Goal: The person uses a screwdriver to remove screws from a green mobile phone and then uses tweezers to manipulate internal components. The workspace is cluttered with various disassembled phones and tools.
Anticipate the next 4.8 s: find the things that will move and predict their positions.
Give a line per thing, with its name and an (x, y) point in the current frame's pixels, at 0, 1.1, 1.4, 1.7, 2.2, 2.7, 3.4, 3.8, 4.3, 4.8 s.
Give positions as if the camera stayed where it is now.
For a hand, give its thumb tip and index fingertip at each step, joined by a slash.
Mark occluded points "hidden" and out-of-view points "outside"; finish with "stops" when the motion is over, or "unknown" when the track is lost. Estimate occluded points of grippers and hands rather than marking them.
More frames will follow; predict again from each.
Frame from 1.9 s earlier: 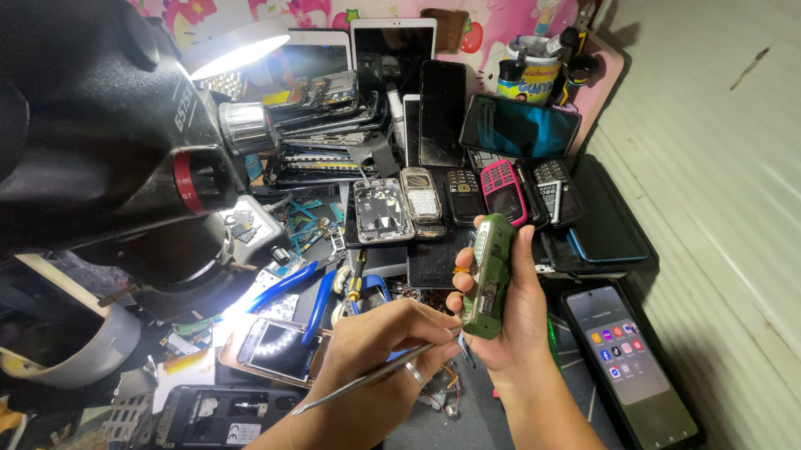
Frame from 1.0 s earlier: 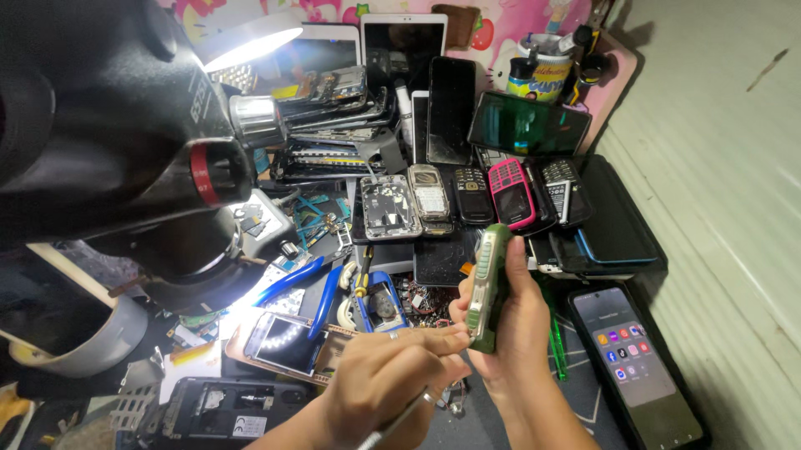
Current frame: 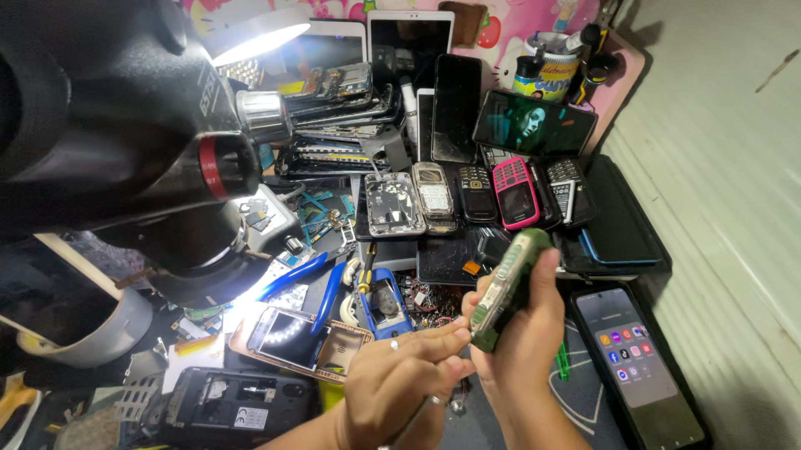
green mobile phone: (507, 289) (490, 287) (492, 287) (491, 287) (490, 296) (488, 299) (490, 300) (484, 295) (489, 288) (493, 282)
thin metal pry tool: (421, 413) (371, 337) (369, 335) (370, 336) (369, 367) (394, 389) (394, 400) (368, 375) (364, 344) (382, 360)
left hand: (460, 361)/(445, 372) (446, 323)/(438, 313) (446, 321)/(436, 314) (447, 322)/(437, 316) (449, 331)/(432, 330) (447, 332)/(434, 333) (445, 327)/(437, 329) (450, 332)/(436, 319) (439, 325)/(434, 308) (444, 327)/(442, 311)
right hand: (562, 257)/(509, 269) (541, 249)/(506, 250) (539, 250)/(506, 252) (537, 251)/(505, 252) (533, 268)/(504, 269) (528, 271)/(504, 271) (530, 276)/(511, 276) (536, 267)/(496, 269) (545, 253)/(499, 261) (534, 246)/(507, 254)

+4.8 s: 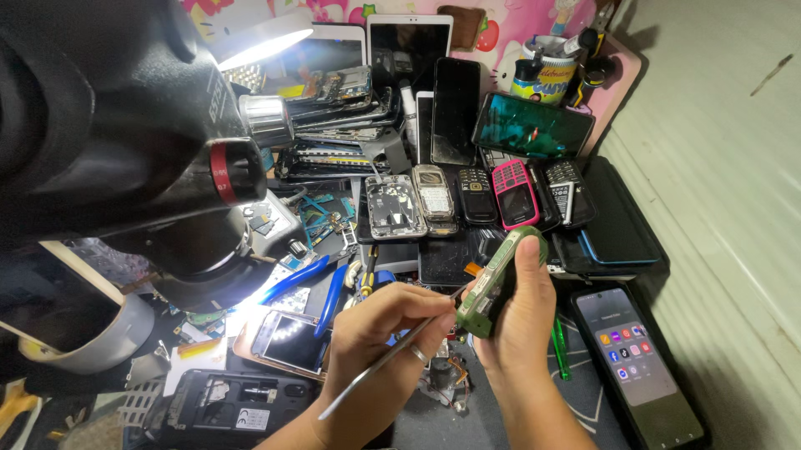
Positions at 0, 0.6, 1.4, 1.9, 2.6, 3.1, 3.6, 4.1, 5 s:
green mobile phone: (497, 281) (505, 282) (510, 285) (494, 273) (481, 275) (480, 277) (481, 276) (490, 275) (493, 272)
thin metal pry tool: (389, 356) (393, 366) (389, 362) (380, 341) (402, 350) (394, 335) hidden hidden (403, 343)
left hand: (450, 324)/(449, 308) (456, 343)/(450, 333) (454, 327)/(446, 325) (441, 313)/(427, 304) (443, 316)/(438, 300) (438, 309)/(433, 296) (455, 344)/(453, 314) (461, 353)/(457, 333) (451, 335)/(451, 319)
right hand: (538, 246)/(510, 253) (545, 241)/(520, 252) (540, 250)/(533, 251) (538, 243)/(508, 226) (544, 241)/(491, 209) (544, 244)/(487, 215) (538, 246)/(490, 218) (547, 239)/(488, 215) (550, 238)/(499, 219)

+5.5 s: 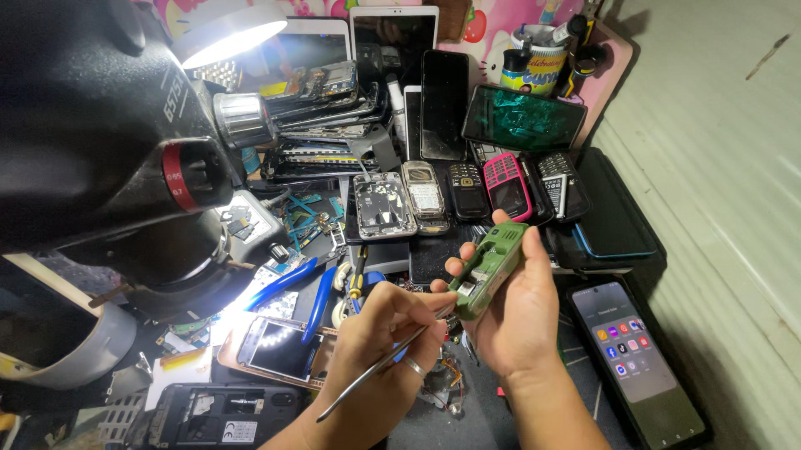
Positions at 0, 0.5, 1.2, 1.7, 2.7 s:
thin metal pry tool: (386, 361) (393, 375) (407, 387) (418, 394) (425, 396)
left hand: (441, 329)/(425, 315) (447, 337)/(450, 316) (460, 353)/(453, 330) (460, 367)/(463, 348) (463, 372)/(467, 352)
right hand: (539, 235)/(497, 217) (532, 232)/(491, 220) (529, 232)/(487, 227) stops

